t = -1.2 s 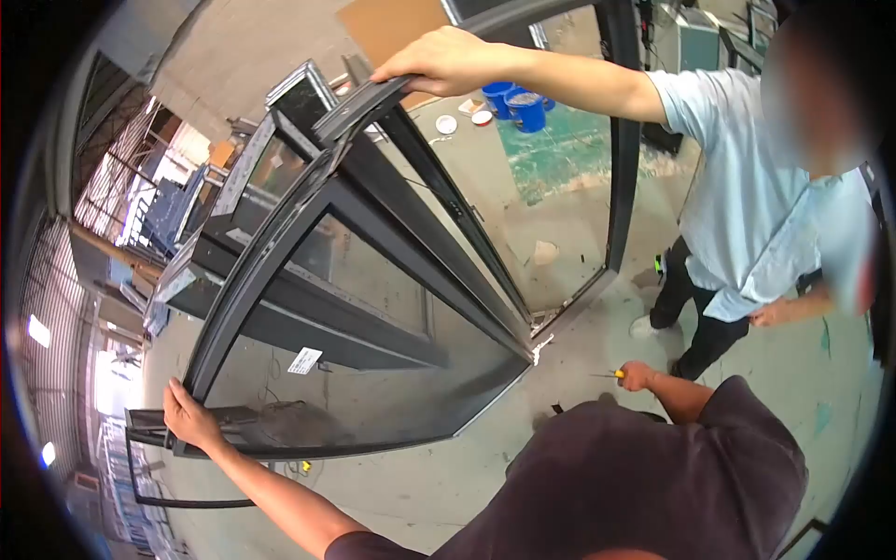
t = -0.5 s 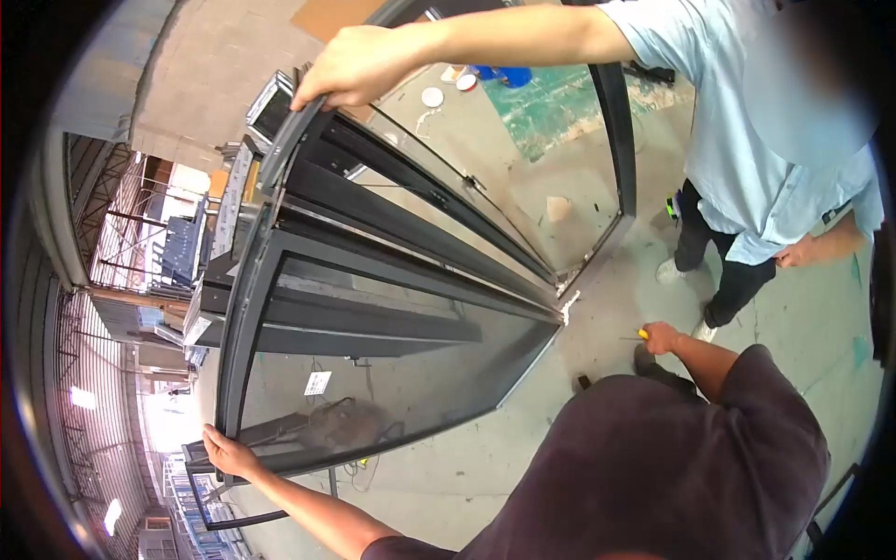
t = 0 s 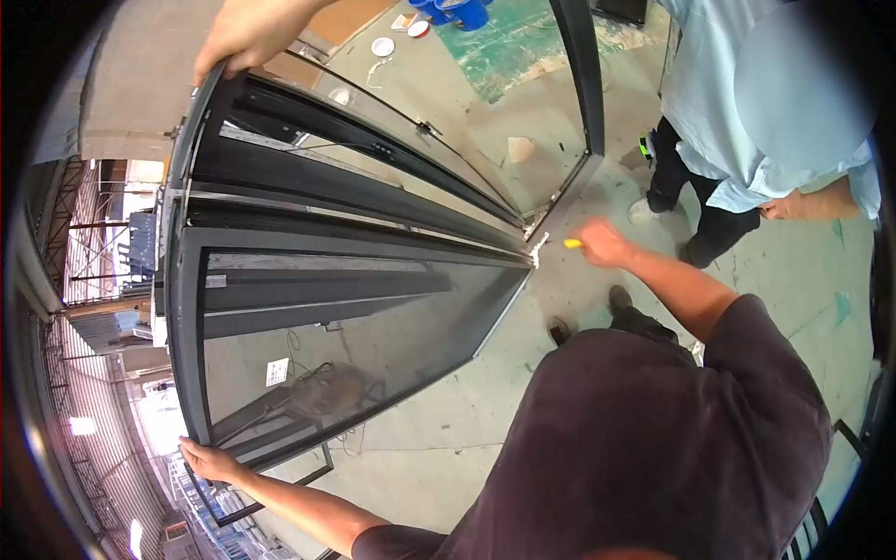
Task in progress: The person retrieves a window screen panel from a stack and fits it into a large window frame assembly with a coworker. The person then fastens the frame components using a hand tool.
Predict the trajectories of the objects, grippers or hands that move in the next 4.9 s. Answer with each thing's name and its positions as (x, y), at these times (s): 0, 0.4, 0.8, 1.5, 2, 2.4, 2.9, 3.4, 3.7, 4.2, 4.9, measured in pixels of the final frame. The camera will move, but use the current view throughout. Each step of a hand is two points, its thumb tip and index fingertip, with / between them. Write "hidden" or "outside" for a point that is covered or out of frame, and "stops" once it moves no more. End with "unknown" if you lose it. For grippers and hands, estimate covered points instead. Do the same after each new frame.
dark-framed window screen panel: (325, 336) (323, 336) (322, 333) (327, 322) (330, 333) (333, 343) (338, 358) (344, 348) (346, 344) (340, 331) (324, 346)
long hex key with yellow T-handle: (568, 244) (440, 214) (447, 224) (475, 251) (542, 292) (585, 318) (625, 345) (666, 387) (645, 367) (672, 297) (453, 165)
right hand: (585, 249)/(581, 245) (454, 212)/(415, 198) (456, 224)/(416, 211) (489, 250)/(472, 236) unknown

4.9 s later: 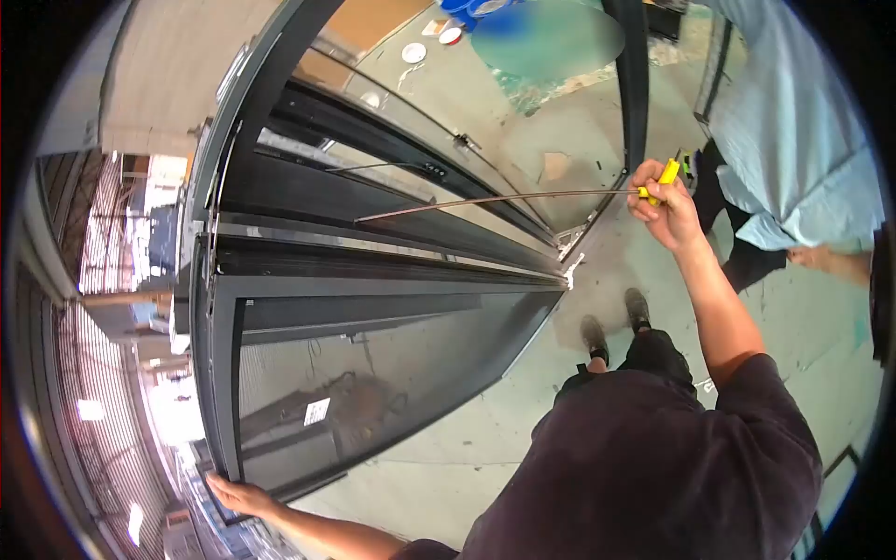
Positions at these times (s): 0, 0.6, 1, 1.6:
long hex key with yellow T-handle: (521, 196) (506, 166) (491, 147) (471, 143)
left hand: (212, 477)/(205, 471) (211, 480)/(214, 473) (210, 477)/(223, 475) (208, 477)/(223, 473)
right hand: (654, 185)/(643, 183) (634, 121)/(625, 124) (628, 109)/(620, 110) (620, 110)/(611, 111)

